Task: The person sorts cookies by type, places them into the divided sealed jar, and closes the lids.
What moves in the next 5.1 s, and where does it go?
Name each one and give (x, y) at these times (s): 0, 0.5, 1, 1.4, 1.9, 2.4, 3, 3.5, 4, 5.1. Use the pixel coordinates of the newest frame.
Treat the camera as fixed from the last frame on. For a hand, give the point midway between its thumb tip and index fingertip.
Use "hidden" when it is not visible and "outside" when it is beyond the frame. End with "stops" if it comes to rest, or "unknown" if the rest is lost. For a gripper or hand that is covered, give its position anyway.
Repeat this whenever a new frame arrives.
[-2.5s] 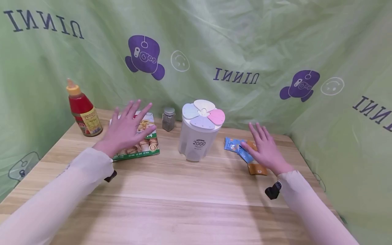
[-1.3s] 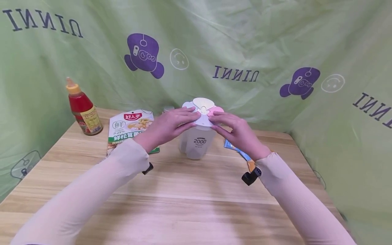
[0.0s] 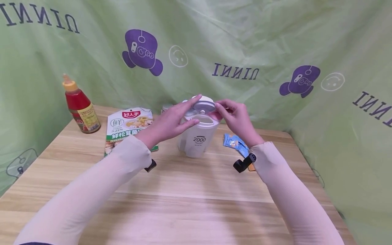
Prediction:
blue cookie packet: (232, 141) (232, 141) (232, 141) (230, 140) (231, 140) (238, 111) (208, 106) (198, 114) (197, 117) hidden
right hand: (214, 106) (215, 103) (233, 124) (230, 140) (232, 138) (242, 109) (217, 105) (207, 117) (207, 119) (228, 119)

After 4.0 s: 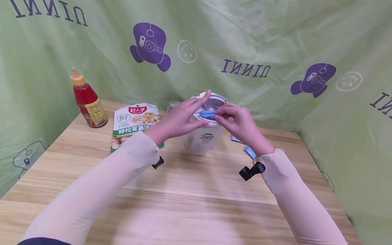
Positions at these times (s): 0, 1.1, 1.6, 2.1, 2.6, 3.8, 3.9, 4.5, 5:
blue cookie packet: (251, 152) (251, 152) (251, 152) (252, 152) (250, 152) (249, 108) (246, 106) (219, 112) (214, 115)
right hand: (216, 118) (237, 118) (252, 148) (252, 151) (250, 150) (258, 104) (254, 103) (225, 108) (218, 114)

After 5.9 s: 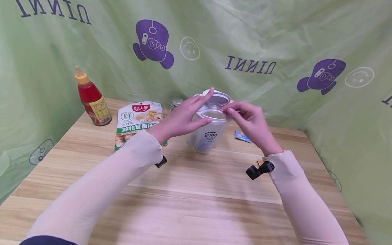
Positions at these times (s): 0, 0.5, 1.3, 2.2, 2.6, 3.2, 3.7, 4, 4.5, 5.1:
blue cookie packet: (242, 136) (242, 136) (239, 134) (248, 121) (258, 102) (236, 101) (219, 109) (215, 112) hidden hidden
right hand: (227, 110) (246, 123) (240, 132) (252, 120) (261, 98) (236, 98) (218, 110) (217, 114) (218, 116) (248, 106)

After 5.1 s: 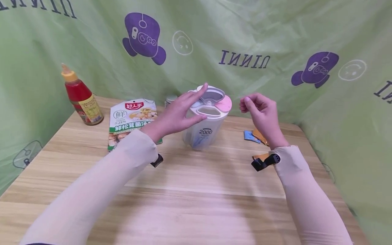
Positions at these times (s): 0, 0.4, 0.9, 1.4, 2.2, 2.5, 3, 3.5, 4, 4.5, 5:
blue cookie packet: (251, 137) (251, 137) (247, 135) (241, 125) (240, 118) (244, 105) (235, 91) (210, 102) (205, 109) (204, 110) hidden
right hand: (243, 101) (247, 129) (248, 135) (241, 125) (243, 115) (251, 102) (244, 88) (216, 98) (211, 109) stops

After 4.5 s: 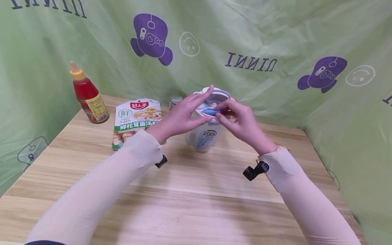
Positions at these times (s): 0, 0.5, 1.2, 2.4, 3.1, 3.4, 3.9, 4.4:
left hand: (212, 102) (212, 102) (213, 99) (209, 109) (208, 111) (209, 111) (212, 107) (208, 105)
right hand: (216, 114) (217, 113) (228, 94) (225, 113) (225, 117) (225, 118) (224, 113) (237, 83)

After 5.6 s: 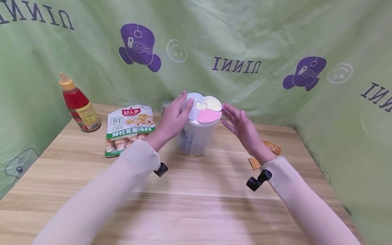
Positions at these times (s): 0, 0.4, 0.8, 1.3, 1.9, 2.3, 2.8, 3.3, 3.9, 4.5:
left hand: (190, 95) (188, 89) (191, 89) (197, 104) (197, 119) (195, 119) (196, 115) (196, 111) stops
right hand: (233, 105) (232, 118) (230, 120) (219, 119) (208, 123) (210, 123) (209, 115) (211, 107) (212, 103) (217, 101)

